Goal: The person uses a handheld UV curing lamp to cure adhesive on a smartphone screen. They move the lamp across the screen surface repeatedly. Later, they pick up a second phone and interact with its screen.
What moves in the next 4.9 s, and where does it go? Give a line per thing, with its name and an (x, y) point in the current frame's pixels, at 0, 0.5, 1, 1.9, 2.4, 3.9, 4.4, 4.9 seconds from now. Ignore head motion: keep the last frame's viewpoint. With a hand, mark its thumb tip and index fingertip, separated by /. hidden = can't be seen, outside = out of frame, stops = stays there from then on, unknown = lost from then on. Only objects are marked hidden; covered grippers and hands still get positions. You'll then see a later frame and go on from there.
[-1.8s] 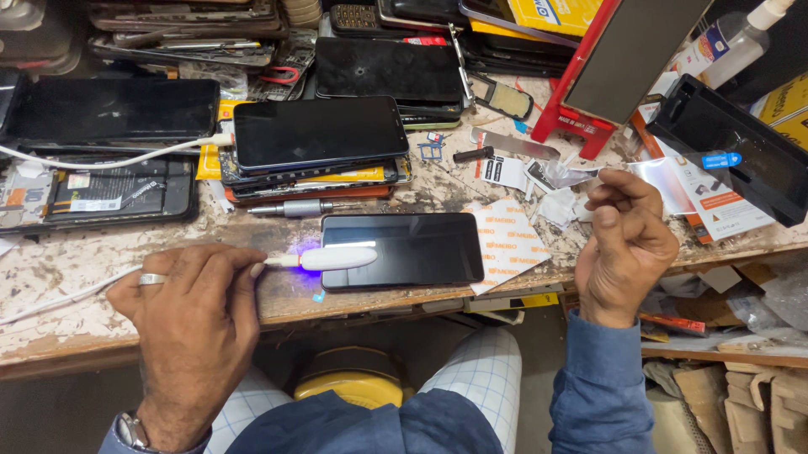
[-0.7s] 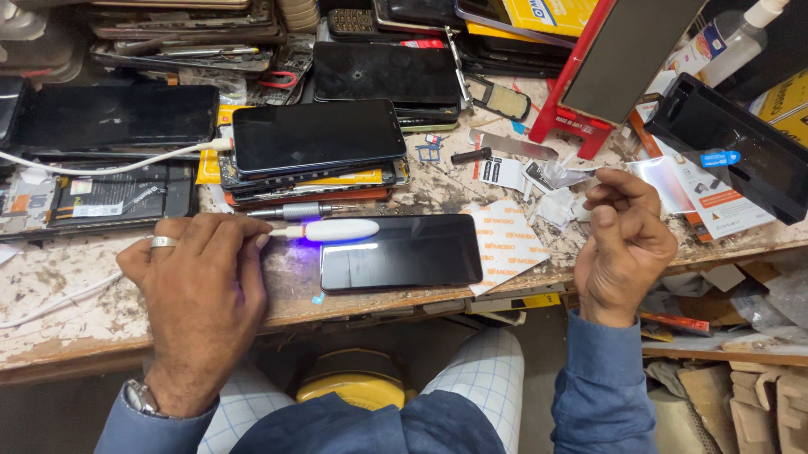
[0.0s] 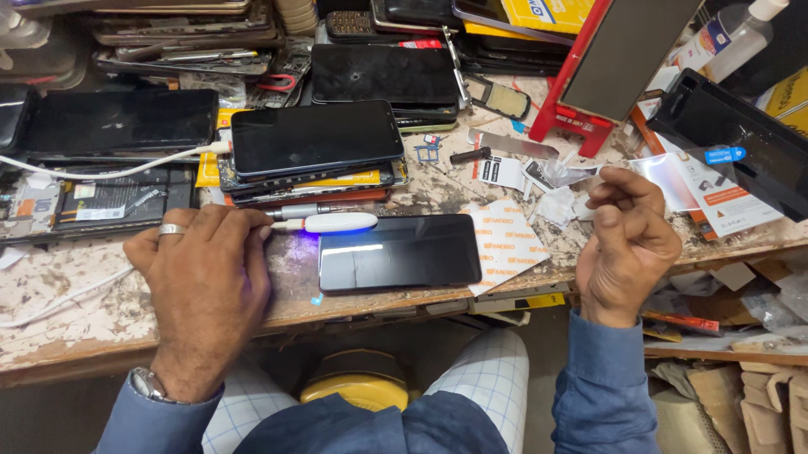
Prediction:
white UV curing lamp with cable: (340, 222) (335, 222) (329, 225) (340, 220) (352, 222) (380, 215) (386, 215) (392, 213)
left hand: (262, 233)/(262, 227) (259, 243)/(257, 237) (255, 254)/(253, 246) (264, 251)/(262, 239) (276, 248)/(276, 236) (308, 233)/(305, 224) (314, 227)/(311, 221) (318, 227)/(317, 219)

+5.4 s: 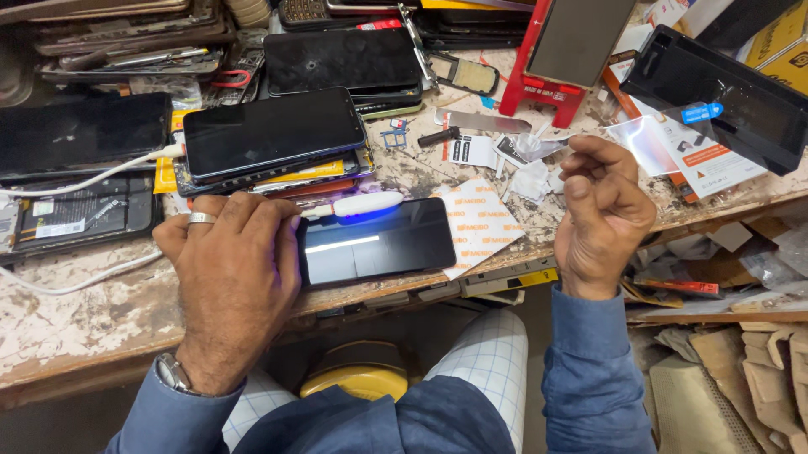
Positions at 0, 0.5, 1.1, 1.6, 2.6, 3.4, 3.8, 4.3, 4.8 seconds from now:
white UV curing lamp with cable: (366, 203) (367, 202) (381, 200) (407, 200) (416, 218) (405, 219) hidden hidden hidden
left hand: (292, 224)/(291, 216) (292, 221)/(289, 215) (311, 216)/(307, 211) (336, 210)/(335, 203) (344, 232)/(347, 221) (341, 236)/(343, 202) (344, 234)/(343, 200) (347, 230)/(348, 189) (345, 246)/(338, 199)
right hand: (569, 183)/(585, 215) (568, 181)/(584, 214) (567, 183)/(584, 215) (567, 183)/(583, 216) (629, 227)/(641, 191) (542, 317)/(561, 207) (433, 285)/(453, 173) (409, 287)/(427, 154) (461, 329)/(472, 162)

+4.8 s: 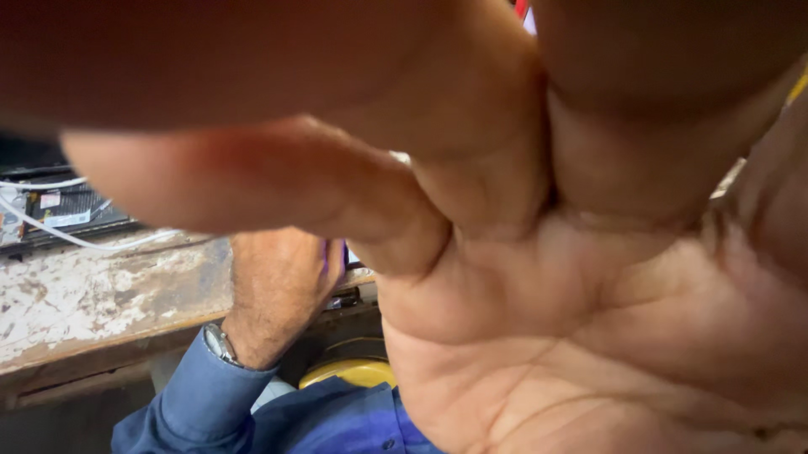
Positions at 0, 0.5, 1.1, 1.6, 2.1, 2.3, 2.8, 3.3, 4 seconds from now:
white UV curing lamp with cable: hidden hidden (419, 196) (420, 188) (423, 192) (427, 195) (426, 212) stops
left hand: (339, 234)/(331, 189) (347, 231)/(341, 199) (346, 210)/(346, 195) (347, 204)/(345, 190) (351, 205)/(349, 193) (354, 210)/(352, 197) (354, 226)/(356, 214) (353, 227)/(356, 213) (351, 224)/(352, 209)
right hand: (431, 266)/(439, 127) (356, 365)/(350, 205) (512, 214)/(534, 168) (571, 190)/(577, 157) (561, 191)/(562, 163) (560, 188)/(561, 161) (547, 179)/(548, 154) (540, 82)/(588, 24) (566, 47)/(584, 13)

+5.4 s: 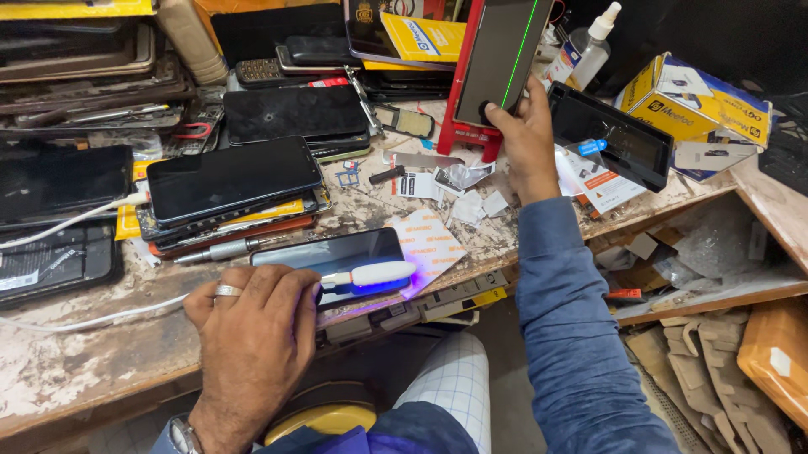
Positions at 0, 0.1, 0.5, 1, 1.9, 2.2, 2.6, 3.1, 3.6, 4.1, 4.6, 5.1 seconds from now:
right hand: (491, 108)/(514, 69) (505, 95)/(512, 72) (527, 70)/(511, 65) (503, 93)/(525, 52) (497, 80)/(511, 61) (514, 41)/(517, 29) (502, 35)/(519, 24) (520, 74)/(519, 49) (521, 78)/(518, 54) (537, 73)/(524, 54) (533, 54)/(526, 48) (542, 29)/(535, 28)

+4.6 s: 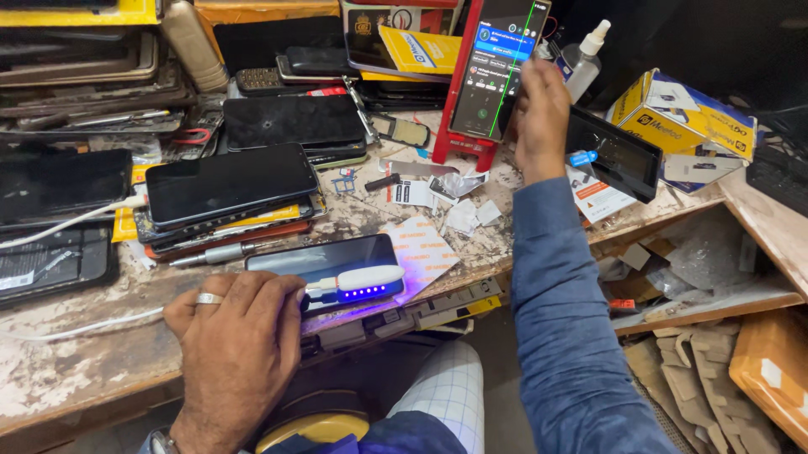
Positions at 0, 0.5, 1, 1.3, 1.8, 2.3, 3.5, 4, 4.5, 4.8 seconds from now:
right hand: (529, 64)/(522, 58) (538, 39)/(531, 38) (542, 35)/(527, 39) (545, 49)/(527, 52) (543, 37)/(528, 55) (557, 44)/(524, 50) (559, 46)/(523, 50) (480, 134)/(505, 60) (480, 128)/(505, 59) (477, 139)/(503, 59)

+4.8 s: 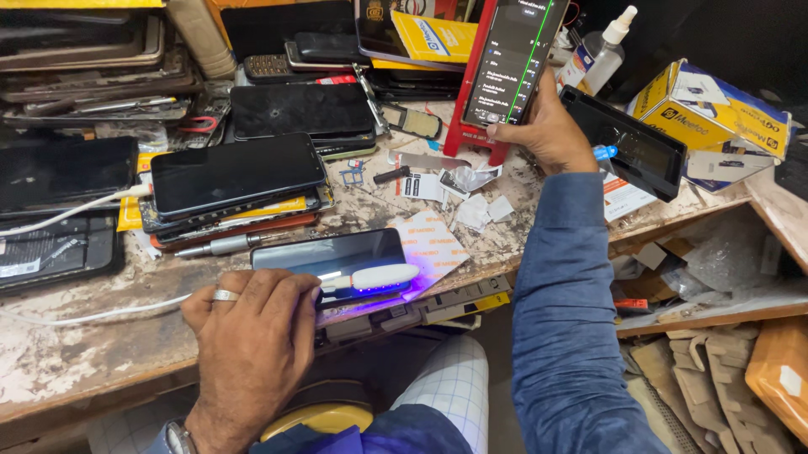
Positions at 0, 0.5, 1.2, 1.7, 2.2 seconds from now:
right hand: (488, 134)/(518, 50) (485, 133)/(516, 50) (504, 119)/(521, 52) (496, 123)/(525, 52) (493, 104)/(518, 49)

